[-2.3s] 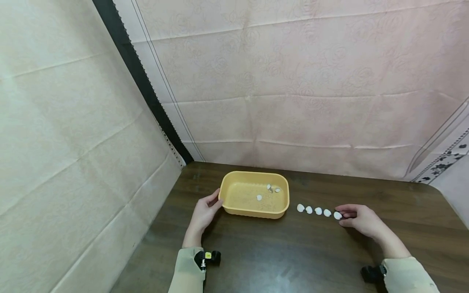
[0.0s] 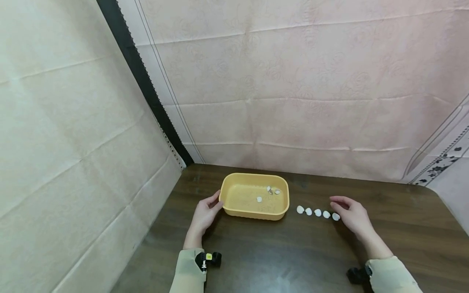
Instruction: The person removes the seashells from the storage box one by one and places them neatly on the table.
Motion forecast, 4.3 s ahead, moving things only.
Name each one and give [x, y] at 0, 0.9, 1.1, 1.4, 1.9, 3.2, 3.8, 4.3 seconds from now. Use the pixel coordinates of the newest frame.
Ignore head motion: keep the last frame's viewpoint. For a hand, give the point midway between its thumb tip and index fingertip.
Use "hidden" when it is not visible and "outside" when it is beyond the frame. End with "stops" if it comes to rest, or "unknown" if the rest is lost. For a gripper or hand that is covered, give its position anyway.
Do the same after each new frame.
right hand: [329, 201] [269, 193] [263, 194] [257, 197] stops

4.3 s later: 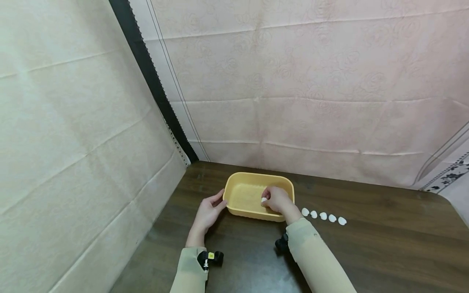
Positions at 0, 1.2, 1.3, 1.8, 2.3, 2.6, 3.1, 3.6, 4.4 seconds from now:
white seashell: [264, 199] [265, 197] [265, 197] [263, 197] [263, 195] [262, 196] [259, 191] [273, 180] [325, 197]
right hand: [261, 201] [261, 198] [261, 198] [258, 197] [260, 196] [258, 197] [255, 189] [269, 180] [321, 195]

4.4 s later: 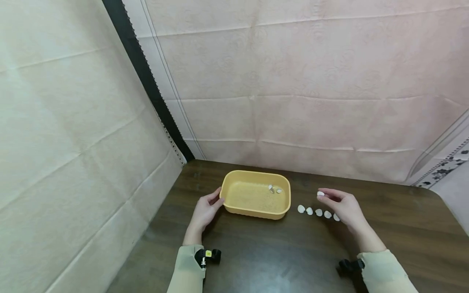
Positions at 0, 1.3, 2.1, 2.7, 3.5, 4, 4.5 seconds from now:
white seashell: [321, 194] [349, 218] [347, 218] stops
right hand: [317, 192] [345, 218] [343, 219] [343, 219] [343, 218] [347, 218] [322, 202]

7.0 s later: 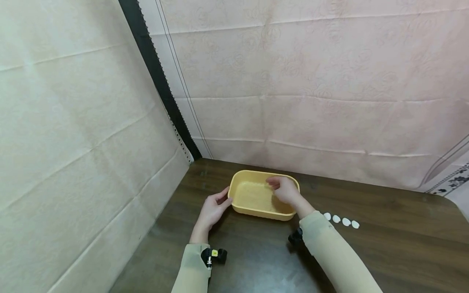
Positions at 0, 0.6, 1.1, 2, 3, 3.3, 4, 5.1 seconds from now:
small cream and tan seashell: hidden [267, 197] [266, 198] [264, 189] [263, 187] [266, 183] [307, 189] [358, 215]
right hand: [269, 187] [265, 197] [264, 198] [263, 190] [262, 187] [264, 182] [303, 188] [354, 213]

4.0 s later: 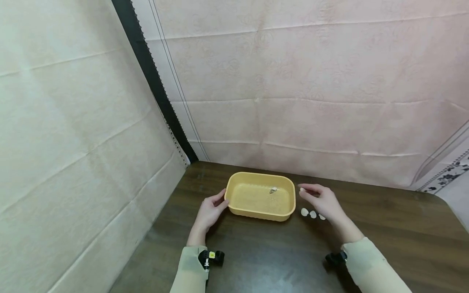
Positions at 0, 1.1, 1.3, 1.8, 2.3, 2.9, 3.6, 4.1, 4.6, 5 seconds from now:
small cream and tan seashell: [302, 190] [352, 214] [356, 219] [362, 222] [360, 225] stops
right hand: [298, 189] [348, 212] [352, 216] [358, 220] [356, 221] [355, 221] [355, 221] [356, 223] [360, 222] [340, 208]

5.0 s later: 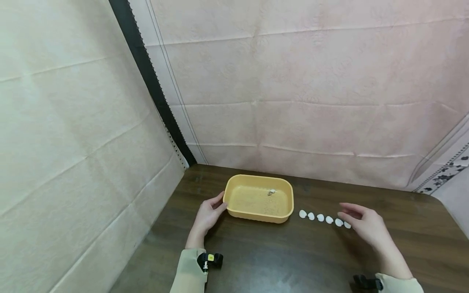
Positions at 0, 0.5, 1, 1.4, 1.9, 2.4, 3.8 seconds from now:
right hand: [337, 209] [287, 191] [266, 189] [266, 188] [261, 189] [263, 191] [261, 194]

